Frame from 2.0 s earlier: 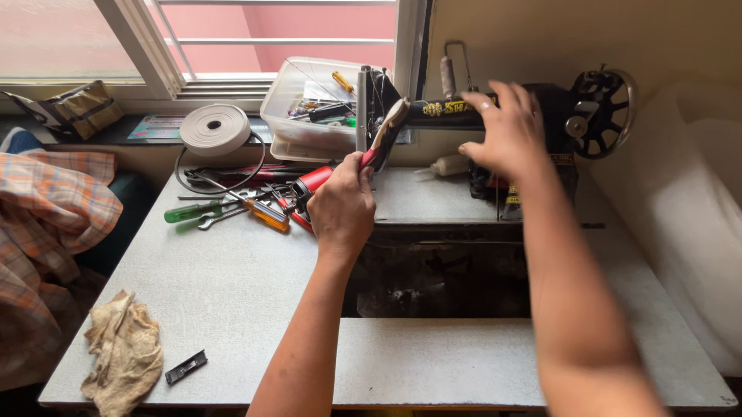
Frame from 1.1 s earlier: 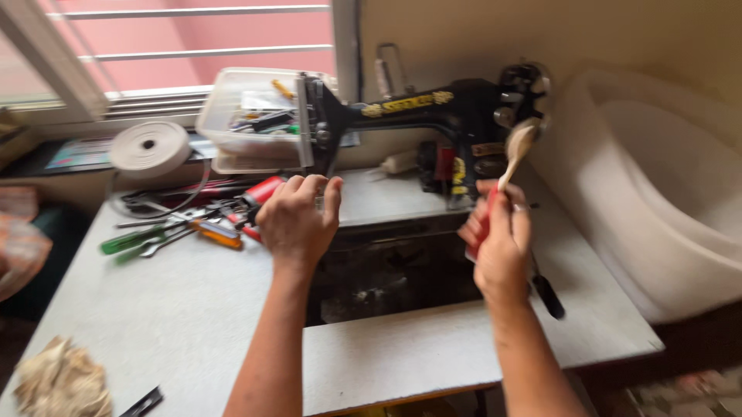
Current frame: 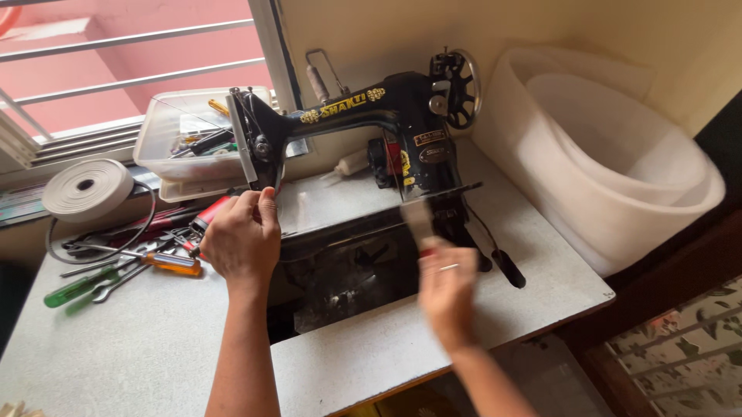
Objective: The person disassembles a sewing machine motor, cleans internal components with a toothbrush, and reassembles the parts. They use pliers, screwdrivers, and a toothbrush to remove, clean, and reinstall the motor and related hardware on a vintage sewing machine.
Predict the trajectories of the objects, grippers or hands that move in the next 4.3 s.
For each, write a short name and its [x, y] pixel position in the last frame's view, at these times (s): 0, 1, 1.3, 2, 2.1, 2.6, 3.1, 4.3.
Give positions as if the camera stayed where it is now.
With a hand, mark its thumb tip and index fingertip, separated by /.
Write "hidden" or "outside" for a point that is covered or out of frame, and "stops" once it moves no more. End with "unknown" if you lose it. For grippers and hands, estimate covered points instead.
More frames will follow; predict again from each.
red and white toothbrush: [427, 241] [321, 249] [320, 257] [395, 244] [338, 258] [466, 228] [475, 235] [494, 213]
black vintage sewing machine: [384, 118] [380, 120] [379, 124] [369, 120] [370, 112] [377, 114] stops
left hand: [268, 186]/[263, 200] [262, 190]/[273, 188] [208, 230]/[236, 227] [249, 233]/[258, 219] [249, 227]/[260, 218] [236, 225]/[244, 225] stops
right hand: [429, 256]/[429, 242] [339, 244]/[324, 233] [351, 249]/[323, 239] [412, 249]/[400, 233] [366, 263]/[346, 245] [487, 249]/[475, 222] [468, 228]/[466, 235] [498, 218]/[498, 222]

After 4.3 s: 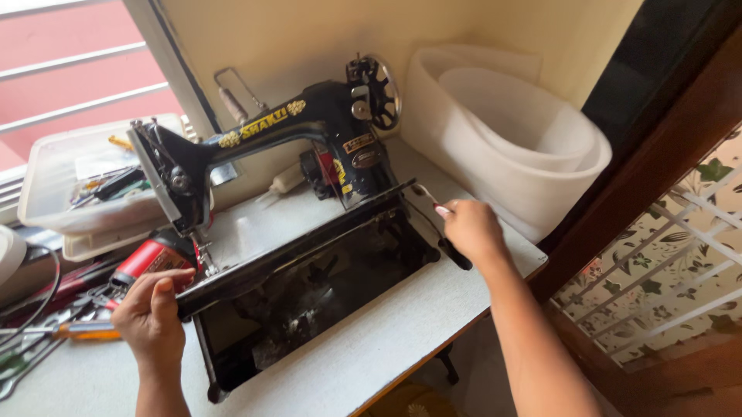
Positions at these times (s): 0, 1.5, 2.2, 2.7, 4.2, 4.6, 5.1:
red and white toothbrush: [437, 205] [377, 248] [390, 252] [378, 254] [372, 262] [370, 258] [345, 254]
black vintage sewing machine: [308, 127] [294, 138] [298, 134] [304, 132] [286, 142] [279, 149] [297, 139]
left hand: [167, 276]/[187, 275] [152, 283]/[188, 270] [155, 285]/[187, 271] [149, 287]/[185, 271] [156, 285]/[189, 276] stops
right hand: [441, 209]/[442, 212] [390, 247]/[384, 242] [403, 250]/[403, 258] [393, 259]/[391, 258] [384, 272]/[388, 274] [387, 269]/[393, 275] [356, 260]/[362, 269]

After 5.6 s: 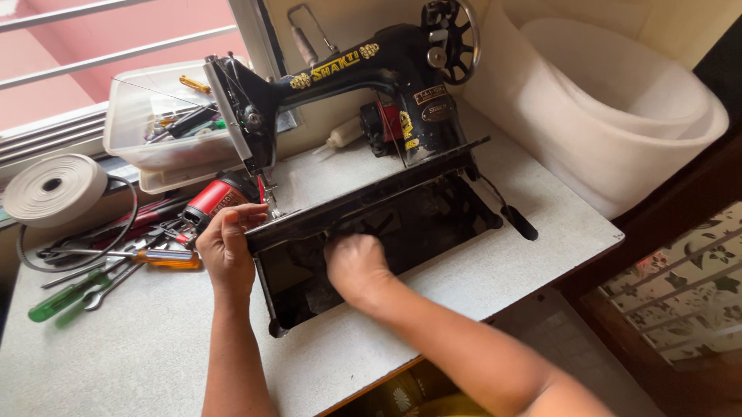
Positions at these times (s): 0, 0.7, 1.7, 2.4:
red and white toothbrush: [382, 221] [360, 234] [356, 246] [343, 232]
black vintage sewing machine: [379, 78] [371, 80] [371, 82] [365, 88]
right hand: [349, 262]/[350, 260] [377, 246]/[381, 254] [369, 268]/[368, 282] [372, 237]/[369, 235]

